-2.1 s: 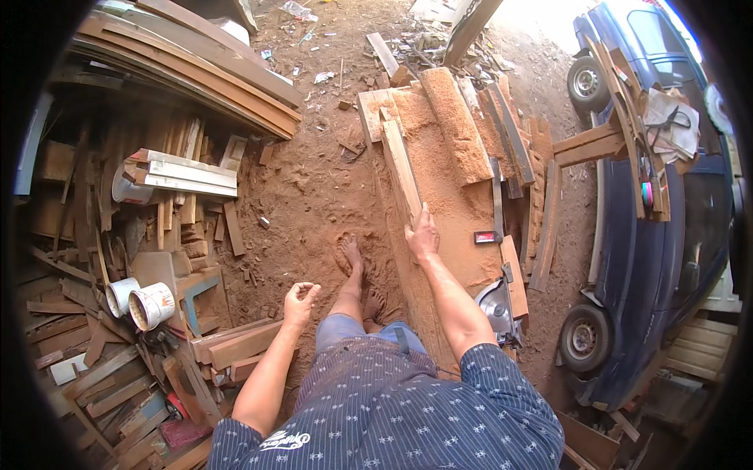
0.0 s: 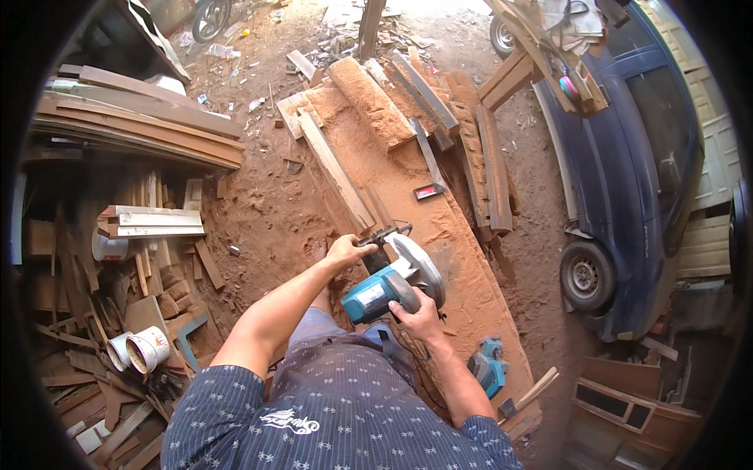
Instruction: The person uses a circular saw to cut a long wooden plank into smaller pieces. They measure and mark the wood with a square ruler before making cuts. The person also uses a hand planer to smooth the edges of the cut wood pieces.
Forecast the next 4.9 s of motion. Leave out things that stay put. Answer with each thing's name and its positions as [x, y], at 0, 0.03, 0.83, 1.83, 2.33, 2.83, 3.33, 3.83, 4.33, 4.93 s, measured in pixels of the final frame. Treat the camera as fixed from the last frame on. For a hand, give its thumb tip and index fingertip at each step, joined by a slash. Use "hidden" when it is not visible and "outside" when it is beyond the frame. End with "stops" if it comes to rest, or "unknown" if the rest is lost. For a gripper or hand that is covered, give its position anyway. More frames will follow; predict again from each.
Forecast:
wooden plank with one dark face: [334, 169] [334, 169] [334, 169] [334, 169] [331, 166] [325, 134] [336, 167] [341, 172] stops
teal and silver circular saw: [394, 280] [394, 280] [379, 263] [420, 291] [448, 310] [443, 300] [437, 302] [400, 278] [383, 260] [379, 253]
left hand: [376, 248]/[361, 250] [374, 247]/[359, 249] [355, 235]/[344, 235] [390, 259]/[380, 258] [361, 223]/[352, 194] [328, 137]/[318, 122] [368, 223]/[360, 207] [374, 241]/[367, 241] [357, 232]/[349, 228] [352, 223]/[343, 220]
right hand: [393, 304]/[398, 292] [391, 301]/[396, 289] [366, 279]/[374, 273] [409, 309]/[418, 297] [452, 334]/[454, 326] [448, 329]/[450, 318] [439, 325]/[443, 316] [397, 295]/[403, 286] [371, 275]/[379, 269] [362, 260]/[370, 257]

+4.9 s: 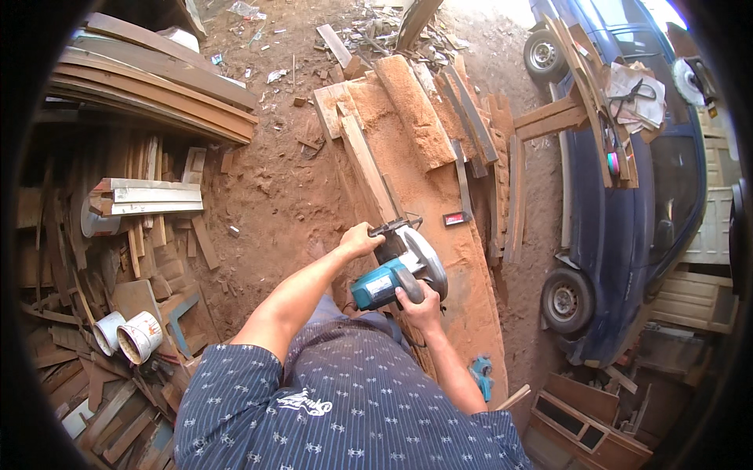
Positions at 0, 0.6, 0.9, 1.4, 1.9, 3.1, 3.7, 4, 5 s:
teal and silver circular saw: [400, 269] [393, 256] [392, 249] [386, 234] [380, 225] [358, 175] [352, 151] [349, 146] [344, 129]
left hand: [382, 240]/[371, 233] [378, 227]/[365, 222] [375, 223]/[363, 219] [369, 210]/[358, 208] [365, 201]/[353, 199] [348, 159]/[338, 160] [341, 135]/[332, 137] [340, 130]/[332, 133] [335, 114]/[328, 118]
right hand: [398, 289]/[404, 285] [391, 276]/[398, 271] [387, 269]/[395, 265] [381, 255]/[389, 252] [375, 245]/[384, 241] [352, 190]/[362, 189] [345, 162]/[357, 165] [346, 152]/[356, 156] [339, 131]/[346, 133]

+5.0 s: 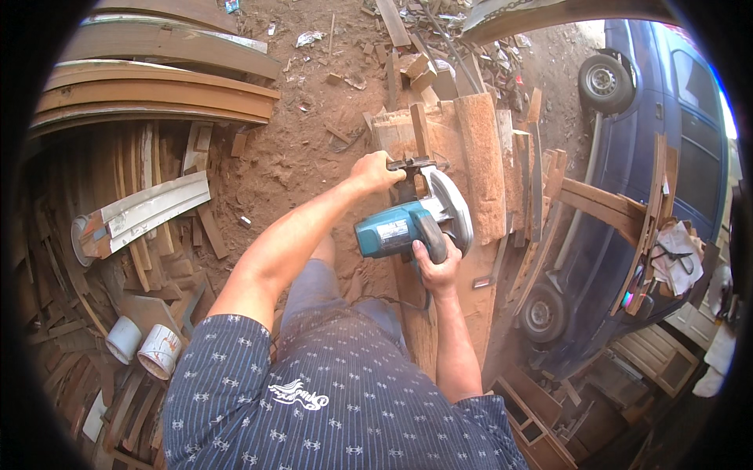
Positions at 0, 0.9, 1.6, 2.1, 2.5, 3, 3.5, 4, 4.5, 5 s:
wooden plank with one dark face: [409, 261] [409, 261] [440, 284] [488, 409] [494, 430] [442, 288] [429, 267] [428, 272] [436, 332] [436, 356]
teal and silver circular saw: [416, 220] [486, 300] [495, 370] [467, 348] [475, 371] stops
metal try square with red handle: [498, 260] [498, 260] [498, 260] [498, 260] [498, 260] [498, 260] [498, 260] [495, 254] [499, 296] [413, 299]
left hand: [403, 176]/[389, 168] [444, 227]/[431, 222] [431, 294]/[445, 284] [461, 383]/[487, 368] [469, 410]/[496, 378] [341, 287]/[324, 269] [305, 316]/[290, 309] [442, 301]/[414, 283] [423, 331]/[401, 305] [425, 331]/[416, 321]
right hand: [417, 241]/[423, 239] [500, 328]/[497, 319] [486, 358]/[496, 348] [437, 346]/[437, 340] [440, 358]/[461, 345] [423, 310]/[438, 299] [428, 298]/[443, 287] [483, 259]/[492, 271] [477, 304]/[475, 302] [428, 299]/[424, 284]

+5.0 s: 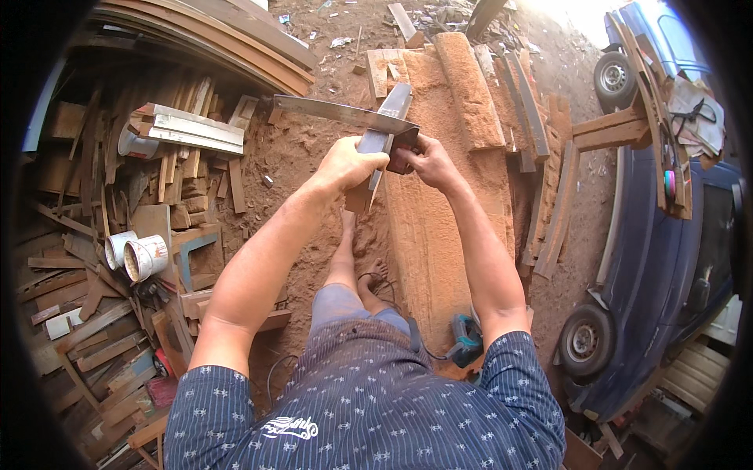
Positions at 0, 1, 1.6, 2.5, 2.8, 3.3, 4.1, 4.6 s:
wooden plank with one dark face: [378, 141] [391, 164] [409, 144] [428, 162] [413, 162] stops
teal and silver circular saw: [468, 337] [468, 337] [495, 331] [492, 324] [497, 331] [481, 277] [470, 291] [476, 297]
metal try square with red handle: [371, 121] [506, 243] [515, 239] stops
left hand: [383, 159]/[379, 160] [411, 226]/[381, 206] [428, 209]/[396, 187] [421, 220]/[394, 195] [409, 247]/[398, 236] [447, 253]/[457, 268] [471, 291]/[452, 276] [473, 288]/[462, 289]
right hand: [399, 153]/[396, 140] [488, 245]/[484, 245] [455, 306]/[465, 308] [445, 315]/[445, 315] [453, 328]/[459, 329] [447, 293]/[452, 283] [448, 325]/[436, 319] [460, 317]/[446, 318]

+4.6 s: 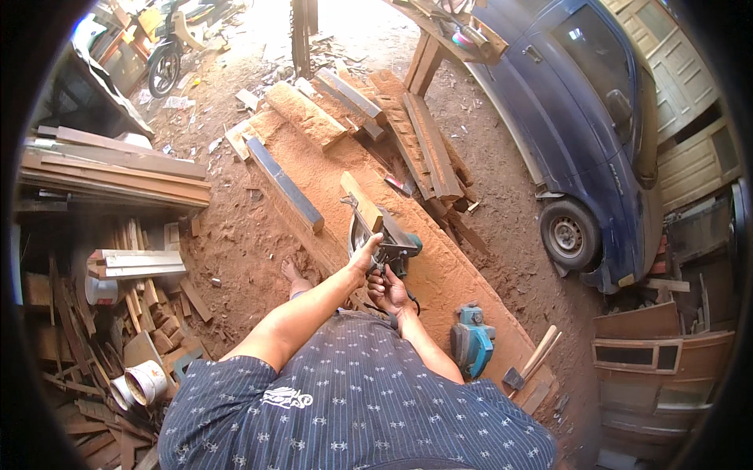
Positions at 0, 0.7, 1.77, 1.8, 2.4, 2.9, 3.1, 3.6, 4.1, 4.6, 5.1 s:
wooden plank with one dark face: [284, 184] [284, 184] [284, 184] [284, 184] [284, 184] [284, 184] [284, 184] [287, 186] [294, 190] [298, 198] [291, 194]
teal and silver circular saw: [381, 237] [380, 239] [380, 236] [380, 237] [376, 237] [374, 242] [376, 241] [375, 244] [384, 253] [386, 254] [382, 216]
left hand: [378, 234]/[382, 248] [373, 241]/[374, 251] [379, 258]/[368, 258] [379, 257]/[368, 258] [380, 258]/[367, 260] [344, 264]/[340, 258] [303, 261]/[298, 256] [313, 197]/[284, 202] [317, 193]/[294, 199] [295, 189]/[275, 201] [326, 222]/[327, 230]
right hand: [387, 264]/[377, 273] [372, 273]/[383, 277] [378, 267]/[384, 273] [377, 268]/[384, 272] [379, 279]/[387, 271] [383, 269]/[389, 278] [385, 265]/[384, 279] [371, 300]/[367, 316] [384, 310]/[385, 302] [385, 292]/[380, 276] [369, 240]/[383, 230]

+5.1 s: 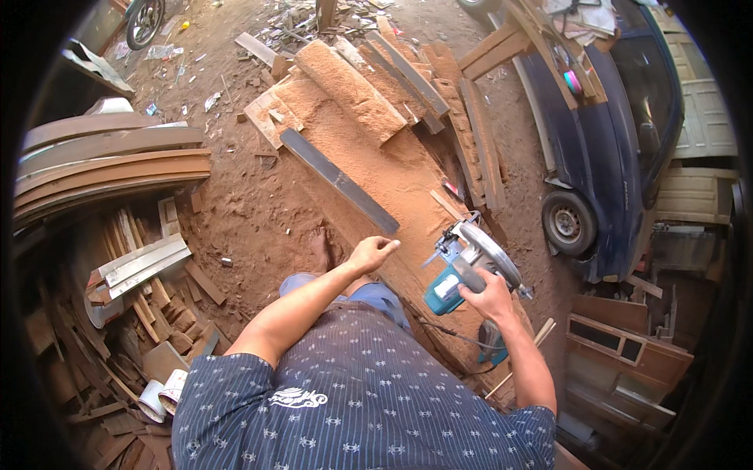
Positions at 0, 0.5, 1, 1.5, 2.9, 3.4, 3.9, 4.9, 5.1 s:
teal and silver circular saw: [473, 266] [442, 281] [420, 264] [407, 259] [379, 233] [364, 221] [342, 203] [294, 163] [294, 161]
left hand: [396, 243]/[389, 244] [419, 255]/[402, 247] [392, 245]/[378, 236] [376, 239]/[366, 223] [349, 216]/[344, 206] [334, 204]/[329, 194] [316, 186]/[311, 176] [271, 150]/[270, 143] [267, 146]/[265, 139]
right hand: [461, 289]/[467, 273] [452, 312]/[454, 298] [429, 292]/[433, 281] [413, 287]/[416, 277] [383, 260]/[388, 252] [365, 245]/[371, 238] [340, 225]/[348, 219] [280, 178]/[290, 170] [274, 174]/[287, 168]

